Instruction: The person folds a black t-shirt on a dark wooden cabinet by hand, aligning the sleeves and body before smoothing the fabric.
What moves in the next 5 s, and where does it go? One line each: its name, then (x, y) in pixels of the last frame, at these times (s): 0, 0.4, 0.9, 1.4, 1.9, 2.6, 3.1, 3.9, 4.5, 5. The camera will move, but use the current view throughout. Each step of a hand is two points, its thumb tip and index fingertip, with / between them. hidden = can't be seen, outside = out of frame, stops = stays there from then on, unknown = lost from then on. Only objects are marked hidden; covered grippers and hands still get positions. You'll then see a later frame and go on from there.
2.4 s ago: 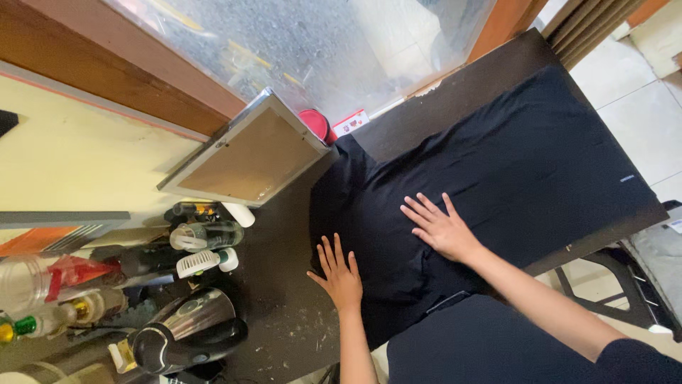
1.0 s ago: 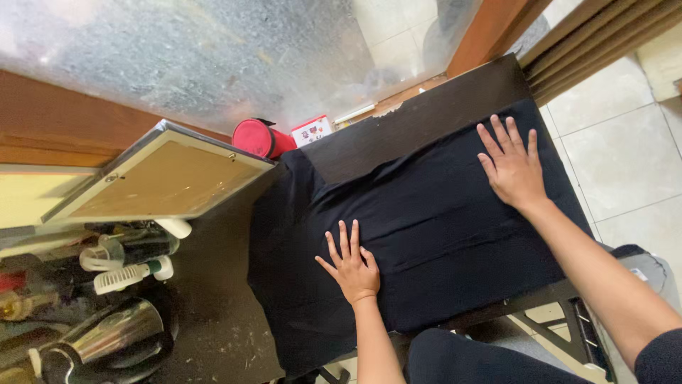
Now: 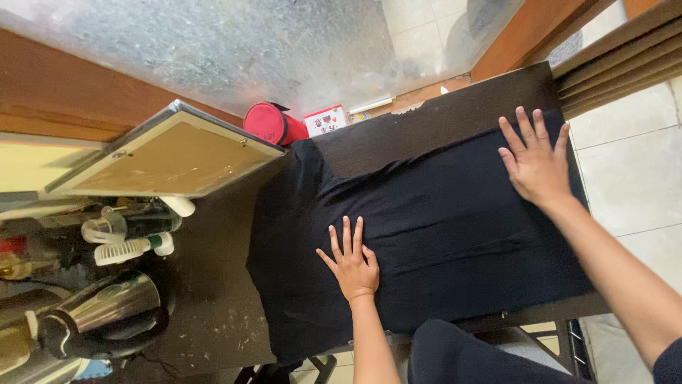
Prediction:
black t-shirt with gray pocket: (416, 240) (416, 240) (416, 240) (416, 240) (401, 243) (401, 262) (413, 275) (415, 272) (417, 290) (409, 287)
left hand: (363, 248)/(359, 219) (367, 251)/(361, 222) (365, 253)/(359, 224) (303, 252)/(298, 229) (258, 215)/(250, 205) (225, 256)/(228, 256) (267, 330)/(265, 327) (287, 334)/(285, 335) (291, 336)/(284, 332) (286, 330)/(284, 326)
right hand: (500, 151)/(501, 118) (390, 255)/(377, 227) (511, 196)/(519, 161) (503, 166)/(508, 136) (497, 152)/(488, 118) (561, 181)/(565, 178) (579, 254)/(576, 245) (582, 297)/(574, 268) (435, 312)/(429, 296) (349, 316)/(348, 310)

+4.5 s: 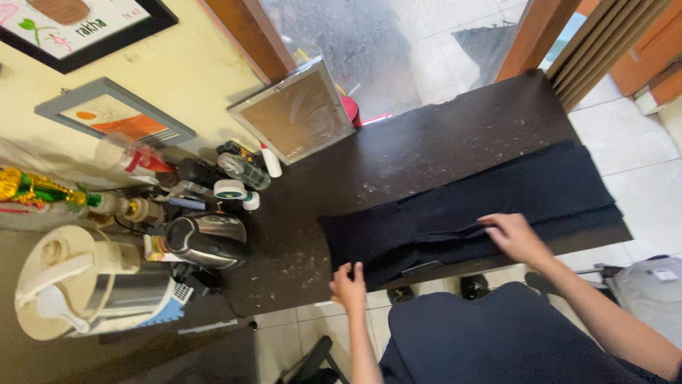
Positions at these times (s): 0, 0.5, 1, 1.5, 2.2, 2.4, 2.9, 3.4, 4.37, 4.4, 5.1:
black t-shirt with gray pocket: (469, 222) (463, 215) (439, 210) (441, 209) (469, 208) stops
left hand: (359, 265)/(351, 266) (355, 259)/(351, 261) (320, 224)/(307, 219) (307, 219)/(301, 211) (403, 228)/(392, 203) (410, 222)/(395, 198) (456, 232)/(434, 190) (459, 238)/(435, 193) (463, 221)/(441, 187) (467, 213)/(444, 184) outside
right hand: (487, 228)/(481, 219) (413, 234)/(412, 234) (413, 244)/(408, 224) (418, 244)/(411, 224) (490, 218)/(494, 194) (506, 214)/(514, 188) (478, 221)/(466, 197) (538, 182)/(539, 153) (550, 181)/(542, 156) stops

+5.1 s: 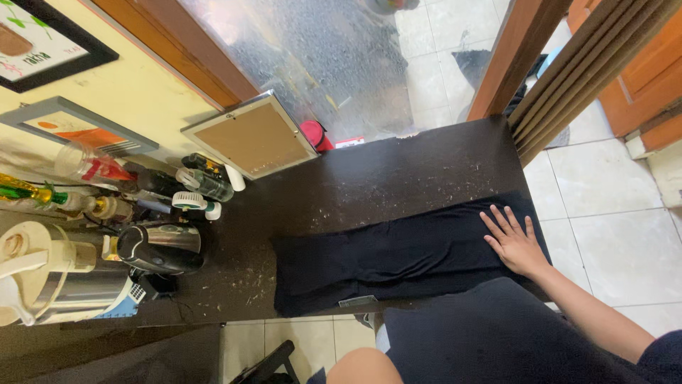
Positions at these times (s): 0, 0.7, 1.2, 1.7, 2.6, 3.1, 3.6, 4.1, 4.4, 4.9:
black t-shirt with gray pocket: (407, 258) (407, 258) (407, 258) (407, 258) (409, 254) (398, 258) (346, 265) (357, 269) (362, 267) (351, 253)
left hand: (472, 262)/(473, 209) (409, 234)/(394, 213) (396, 272)/(384, 238) (395, 274)/(383, 239) (395, 271)/(384, 237) (385, 255)/(380, 242) (317, 259)/(340, 244) (309, 272)/(308, 257) (312, 272)/(308, 262) (297, 281)/(286, 271)
right hand: (487, 241)/(483, 215) (454, 256)/(447, 231) (491, 238)/(494, 210) (436, 273)/(424, 250) (512, 231)/(537, 211) (485, 230)/(498, 215) (343, 270)/(346, 243) (337, 275)/(333, 267) (410, 247)/(418, 223) (385, 218)/(394, 212)

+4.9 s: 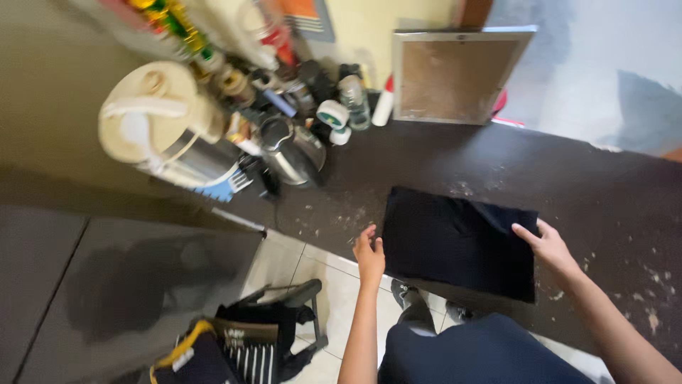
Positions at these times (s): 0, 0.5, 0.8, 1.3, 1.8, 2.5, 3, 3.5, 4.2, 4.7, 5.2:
black t-shirt with gray pocket: (458, 243) (340, 285) outside outside outside outside outside outside hidden hidden hidden
left hand: (378, 240)/(371, 226) (322, 282)/(358, 245) outside/(248, 367) outside outside outside outside unknown
right hand: (516, 229)/(517, 226) (368, 322)/(361, 299) outside outside outside outside outside outside unknown

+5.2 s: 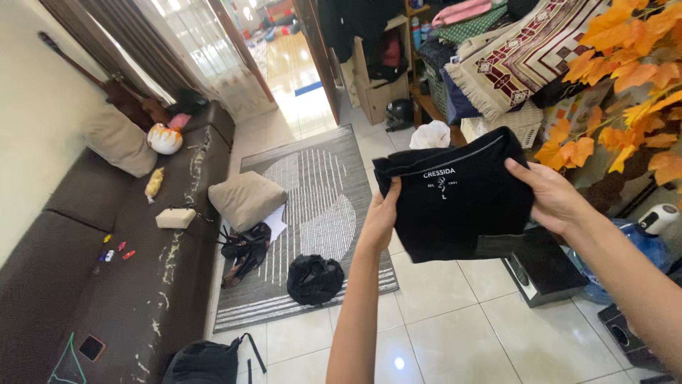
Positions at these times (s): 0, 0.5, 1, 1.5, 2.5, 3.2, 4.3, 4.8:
black t-shirt with gray pocket: (456, 199) (427, 133) (434, 79) (430, 33) (411, 44) (372, 50) (290, 150) (284, 231)
left hand: (396, 178)/(407, 175) (383, 105)/(392, 111) (397, 58)/(405, 68) (401, 17)/(406, 27) (378, 18)/(384, 29) (314, 53)/(326, 53) (257, 173)/(249, 153) (302, 300)/(252, 287)
right hand: (510, 161)/(493, 165) (466, 91)/(458, 89) (463, 38)/(457, 34) (459, 5)/outside (428, 33)/(421, 35) (377, 19)/(371, 27) (309, 121)/(301, 143) (291, 176)/(282, 195)

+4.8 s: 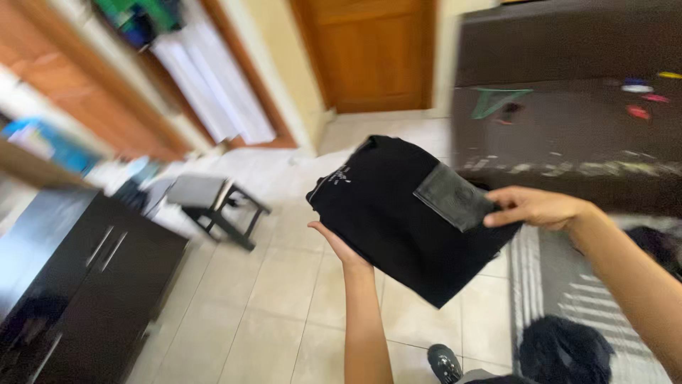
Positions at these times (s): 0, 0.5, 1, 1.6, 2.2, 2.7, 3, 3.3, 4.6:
black t-shirt with gray pocket: (410, 217) (273, 235) (203, 245) (175, 198) (125, 218) (84, 229) (48, 218) (87, 235) (74, 242)
left hand: (309, 222)/(334, 186) (201, 299)/(206, 256) (112, 298)/(125, 268) (100, 229)/(110, 217) (63, 258)/(71, 247) (16, 263)/(24, 253) outside/(3, 247) (59, 287)/(67, 289) (64, 240)/(66, 243)
right hand: (487, 223)/(469, 216) (338, 189)/(306, 203) (240, 207)/(235, 213) (193, 155)/(194, 162) (131, 175)/(133, 181) (93, 191)/(99, 194) (66, 177)/(67, 178) (109, 185)/(118, 184) (80, 241)/(73, 239)

